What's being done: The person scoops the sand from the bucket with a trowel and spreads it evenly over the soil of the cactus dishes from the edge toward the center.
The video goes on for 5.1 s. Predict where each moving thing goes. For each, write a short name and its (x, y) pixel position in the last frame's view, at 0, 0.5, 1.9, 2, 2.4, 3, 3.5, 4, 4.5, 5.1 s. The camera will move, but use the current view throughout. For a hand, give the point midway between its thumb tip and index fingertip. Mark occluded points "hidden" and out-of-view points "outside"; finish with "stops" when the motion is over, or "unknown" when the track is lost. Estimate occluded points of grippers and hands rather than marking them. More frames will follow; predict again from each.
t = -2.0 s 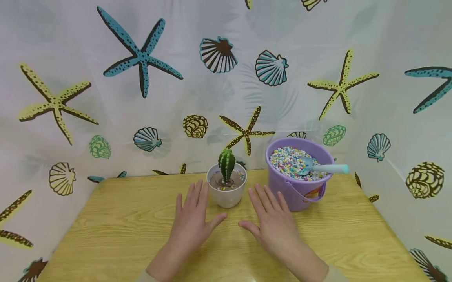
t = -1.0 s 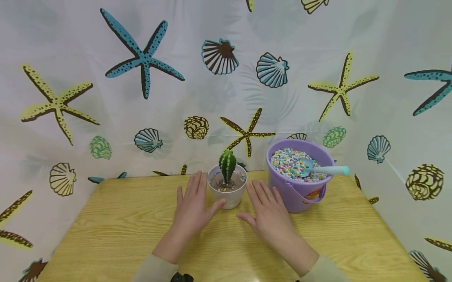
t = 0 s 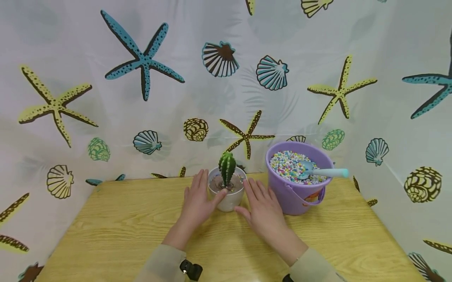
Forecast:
white pot with cactus: (227, 190) (227, 190) (225, 196) (225, 198) (223, 202) (222, 207) (221, 209) (221, 210) (221, 211) hidden

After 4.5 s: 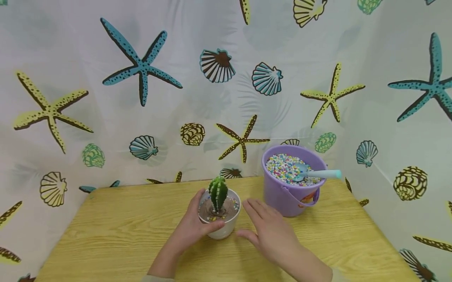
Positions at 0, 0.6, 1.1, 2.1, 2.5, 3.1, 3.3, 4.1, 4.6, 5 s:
right hand: (227, 208) (251, 190) (270, 175) (296, 168) (300, 167) (301, 172) (300, 172) (301, 169) (304, 166) (300, 168)

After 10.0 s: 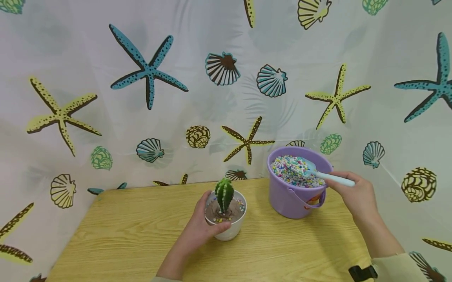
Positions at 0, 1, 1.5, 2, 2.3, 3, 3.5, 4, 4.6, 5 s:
light blue trowel: (321, 175) (314, 178) (302, 184) (291, 194) (282, 200) (269, 204) (264, 203) (261, 201) stops
right hand: (305, 172) (300, 175) (291, 181) (282, 190) (274, 194) (263, 199) (257, 199) stops

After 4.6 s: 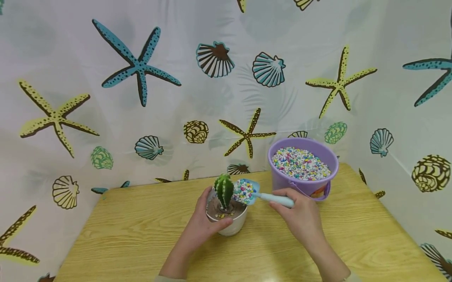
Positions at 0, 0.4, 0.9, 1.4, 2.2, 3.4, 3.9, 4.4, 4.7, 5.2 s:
white pot with cactus: hidden (227, 211) (228, 211) (230, 210) (231, 208) (234, 207) (236, 207) stops

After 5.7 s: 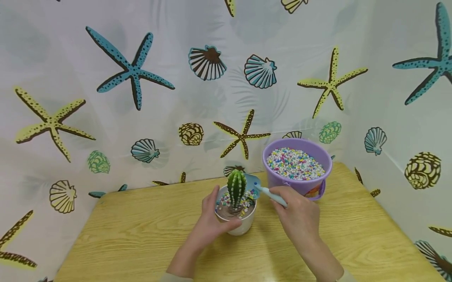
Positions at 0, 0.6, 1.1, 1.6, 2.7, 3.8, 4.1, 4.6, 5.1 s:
light blue trowel: (262, 190) (263, 190) (263, 189) (263, 189) (266, 186) (291, 171) (301, 165) (309, 164) (316, 167)
right hand: (254, 191) (254, 190) (254, 190) (253, 189) (258, 188) (281, 174) (291, 167) (299, 163) (303, 166)

